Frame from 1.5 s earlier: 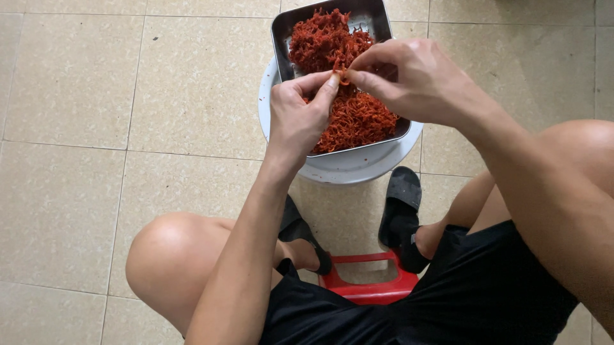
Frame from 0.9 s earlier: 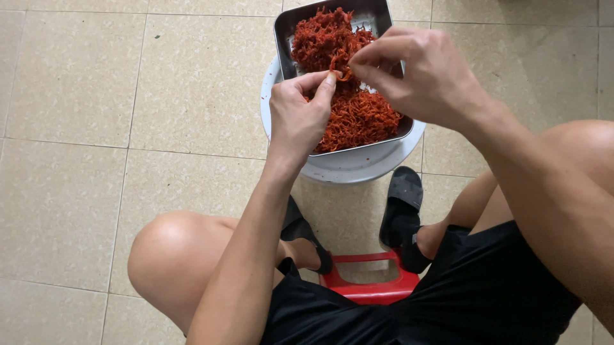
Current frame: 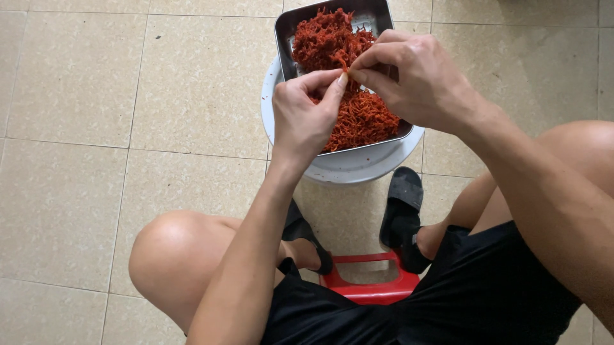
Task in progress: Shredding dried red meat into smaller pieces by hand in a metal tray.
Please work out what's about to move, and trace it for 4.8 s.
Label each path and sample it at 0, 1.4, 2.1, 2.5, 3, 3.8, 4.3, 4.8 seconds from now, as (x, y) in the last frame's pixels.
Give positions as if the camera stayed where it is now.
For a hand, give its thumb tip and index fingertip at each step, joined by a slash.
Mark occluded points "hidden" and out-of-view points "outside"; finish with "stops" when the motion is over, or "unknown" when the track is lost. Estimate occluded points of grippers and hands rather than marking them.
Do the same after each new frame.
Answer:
small clump of dried red meat strands: (346, 73) (350, 79) (347, 72) (346, 72) (323, 77) (345, 70) (360, 88) (329, 109)
left hand: (344, 82)/(344, 74) (343, 92)/(344, 86) (344, 81)/(345, 72) (344, 84)/(347, 74) (319, 80)/(320, 75) (336, 78)/(339, 67) (355, 96)/(342, 107) (301, 54)/(347, 59)
right hand: (360, 73)/(356, 71) (362, 76)/(369, 74) (361, 74)/(365, 72) (359, 68)/(354, 67) (372, 57)/(369, 54) (367, 76)/(364, 73) (375, 84)/(367, 80) (340, 100)/(341, 91)

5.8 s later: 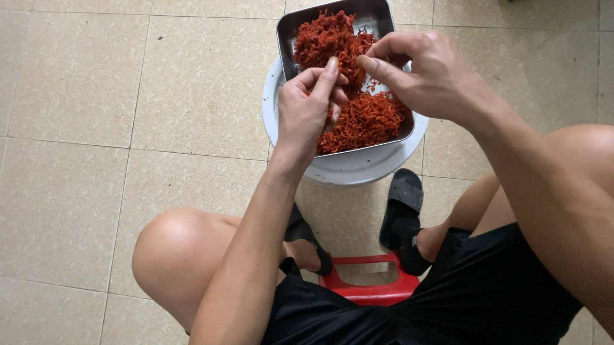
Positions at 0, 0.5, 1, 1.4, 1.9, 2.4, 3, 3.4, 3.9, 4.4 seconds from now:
small clump of dried red meat strands: (342, 71) (345, 87) (333, 106) (330, 110) (334, 106) (348, 68) (357, 71) (347, 71) (355, 68) (352, 67)
left hand: (335, 67)/(346, 85) (323, 62)/(350, 84) (314, 58)/(344, 45) (320, 57)/(359, 82) (321, 62)/(312, 27) (334, 62)/(355, 75) (353, 83)/(356, 67) (341, 79)/(343, 73) (352, 79)/(353, 71) (345, 78)/(347, 67)
right hand: (365, 65)/(370, 67) (364, 72)/(364, 72) (345, 90)/(343, 90) (364, 58)/(371, 61) (338, 95)/(329, 93) (358, 57)/(348, 70) (356, 56)/(366, 78) (368, 48)/(372, 71) (359, 64)/(363, 72) (367, 62)/(364, 66)

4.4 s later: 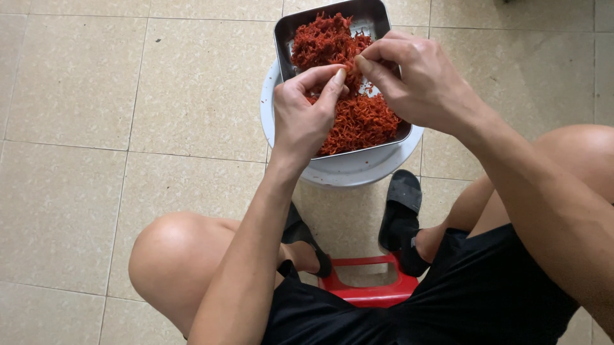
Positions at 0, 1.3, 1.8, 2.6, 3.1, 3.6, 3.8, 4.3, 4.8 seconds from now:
left hand: (343, 80)/(345, 69) (335, 83)/(340, 71) (338, 80)/(347, 83) (340, 81)/(344, 74) (348, 88)/(351, 79) (349, 84)/(350, 70) (344, 88)/(348, 75) (321, 89)/(332, 76) (335, 81)/(333, 69)
right hand: (365, 64)/(362, 68) (363, 73)/(358, 71) (359, 69)/(354, 67) (356, 71)/(350, 68) (368, 76)/(357, 76) (366, 73)/(359, 70) (367, 77)/(360, 79) (357, 75)/(359, 77) (358, 76)/(352, 70)

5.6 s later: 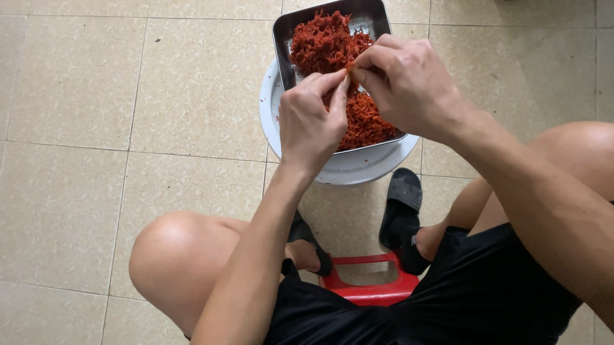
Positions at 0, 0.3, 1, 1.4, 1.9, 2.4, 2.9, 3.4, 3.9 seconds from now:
small clump of dried red meat strands: (349, 69) (344, 69) (352, 81) (331, 109) (332, 108) (352, 69) (348, 68) stops
left hand: (344, 87)/(347, 72) (332, 83)/(334, 67) (345, 85)/(342, 105) (309, 53)/(321, 28) (317, 55)/(343, 46) (347, 74)/(358, 72) (347, 81)/(348, 70) (337, 81)/(341, 69) (341, 82)/(339, 66)
right hand: (360, 71)/(360, 71) (366, 67)/(364, 69) (379, 82)/(364, 79) (334, 101)/(333, 99) (338, 100)/(341, 98) (354, 61)/(359, 69) (353, 66)/(357, 75) (363, 62)/(366, 67) (357, 68)/(362, 78)

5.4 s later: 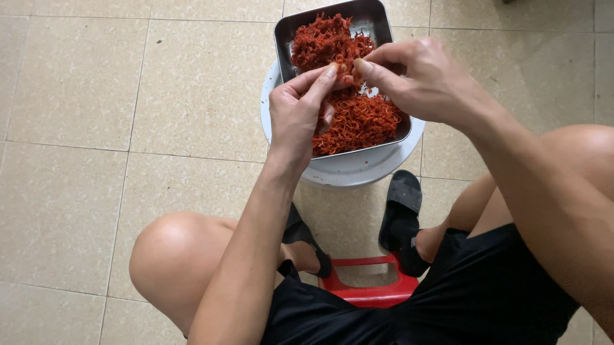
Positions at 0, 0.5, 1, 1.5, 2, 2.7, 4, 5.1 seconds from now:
left hand: (331, 72)/(340, 69) (335, 79)/(336, 84) (340, 81)/(345, 72) (333, 75)/(341, 62) (344, 78)/(350, 69) (348, 79)/(352, 65) (333, 78)/(337, 63) (342, 84)/(345, 74)
right hand: (361, 68)/(361, 74) (367, 61)/(366, 62) (365, 67)/(363, 65) (358, 89)/(351, 83) (357, 83)/(352, 73) (359, 77)/(352, 72) (360, 76)/(354, 68) (362, 80)/(350, 71)

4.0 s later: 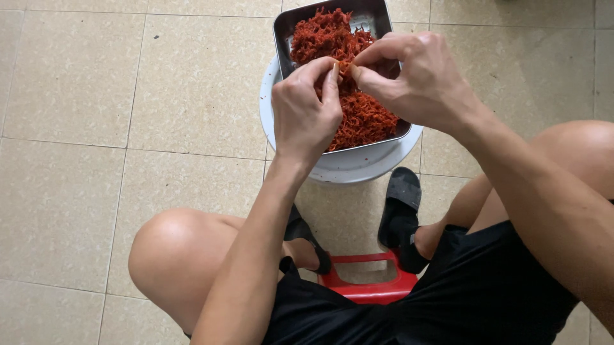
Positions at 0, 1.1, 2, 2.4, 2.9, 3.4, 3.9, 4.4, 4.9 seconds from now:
small clump of dried red meat strands: (343, 68) (347, 68) (344, 66) (349, 70) (334, 62) (352, 91) (333, 111) (333, 100) (339, 85)
left hand: (334, 75)/(337, 60) (342, 81)/(346, 71) (334, 75)/(336, 66) (343, 81)/(345, 74) (305, 78)/(309, 69) (340, 97)/(337, 100) (319, 57)/(334, 53) (325, 50)/(362, 65) (328, 63)/(348, 80)
right hand: (361, 73)/(355, 65) (362, 77)/(351, 67) (369, 64)/(361, 58) (365, 74)/(354, 69) (371, 67)/(363, 61) (377, 88)/(372, 82) (365, 82)/(357, 73) (348, 76)/(353, 75) (366, 59)/(375, 62)

